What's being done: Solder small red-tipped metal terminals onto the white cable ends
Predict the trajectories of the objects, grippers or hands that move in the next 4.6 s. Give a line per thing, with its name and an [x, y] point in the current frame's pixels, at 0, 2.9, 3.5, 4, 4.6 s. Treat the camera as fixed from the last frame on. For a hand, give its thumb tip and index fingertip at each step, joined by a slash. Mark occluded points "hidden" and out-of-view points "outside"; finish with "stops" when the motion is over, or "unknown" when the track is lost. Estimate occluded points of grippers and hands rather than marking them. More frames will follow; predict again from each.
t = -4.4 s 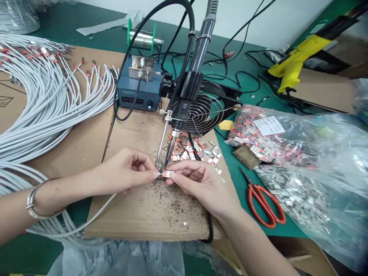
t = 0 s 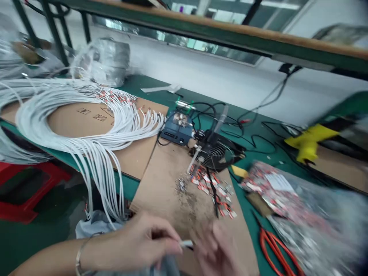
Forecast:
white cable: [184, 244] [164, 232] [177, 240] [176, 234] [178, 241]
left hand: [183, 247]/[178, 256] [162, 238]/[164, 248] [172, 239]/[177, 245] [180, 236]/[172, 251] [181, 238]/[168, 257]

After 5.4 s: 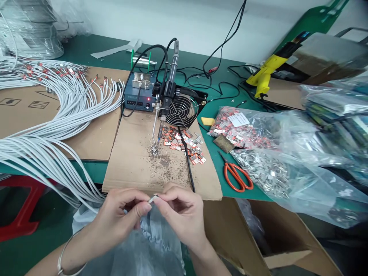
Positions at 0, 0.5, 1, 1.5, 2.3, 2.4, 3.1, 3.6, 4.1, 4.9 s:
white cable: [151, 200] [145, 198] [148, 196] [138, 178] [117, 164] stops
red-tipped metal terminal: hidden hidden hidden hidden [190, 150] [191, 152] [167, 154] [161, 146] stops
left hand: [150, 203]/[152, 214] [144, 201]/[145, 209] [148, 197]/[146, 208] [144, 177]/[135, 190] [154, 151]/[152, 157] [155, 152]/[152, 157] [155, 153]/[154, 159] [154, 149]/[155, 155] [153, 147]/[155, 154] [153, 147]/[157, 151]
right hand: [152, 198]/[155, 209] [163, 189]/[164, 193] [150, 192]/[151, 197] [189, 160]/[183, 160] [196, 154]/[191, 153] [198, 154]/[191, 153] [162, 155]/[165, 155] [160, 147]/[160, 147] stops

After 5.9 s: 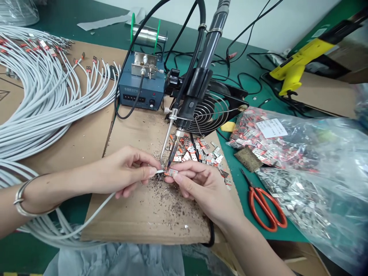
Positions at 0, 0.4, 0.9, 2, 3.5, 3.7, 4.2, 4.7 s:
white cable: [103, 205] [105, 204] [103, 206] [105, 213] [105, 215] stops

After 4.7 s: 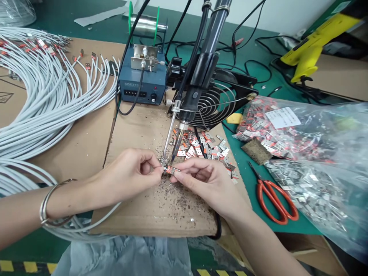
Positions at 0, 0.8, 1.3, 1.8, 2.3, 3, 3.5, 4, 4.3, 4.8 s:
white cable: [110, 212] [112, 212] [113, 209] [113, 207] [114, 206] [115, 203] [116, 203] [116, 202] [115, 203] [120, 207]
left hand: [159, 172]/[157, 180] [162, 172]/[159, 180] [159, 174]/[159, 179] [163, 170]/[158, 175] [164, 171]/[158, 175] [163, 166]/[156, 173] [166, 166]/[160, 174] [165, 166]/[158, 174] [165, 166]/[158, 173] [168, 178]/[160, 183]
right hand: [173, 174]/[172, 170] [174, 173]/[173, 168] [172, 172]/[172, 165] [174, 168]/[172, 164] [175, 169]/[174, 165] [174, 167]/[174, 164] [177, 166]/[176, 163] [176, 167]/[175, 163] [176, 166]/[176, 163] [174, 173]/[176, 171]

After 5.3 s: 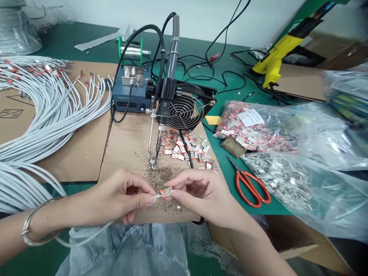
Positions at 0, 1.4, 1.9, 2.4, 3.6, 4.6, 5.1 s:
white cable: hidden hidden [43, 109] [216, 253] outside outside outside
red-handled scissors: [249, 185] [249, 185] [249, 185] [249, 185] [249, 189] outside outside
left hand: [157, 197]/[157, 207] [134, 275]/[143, 257] [48, 109]/[50, 122] unknown

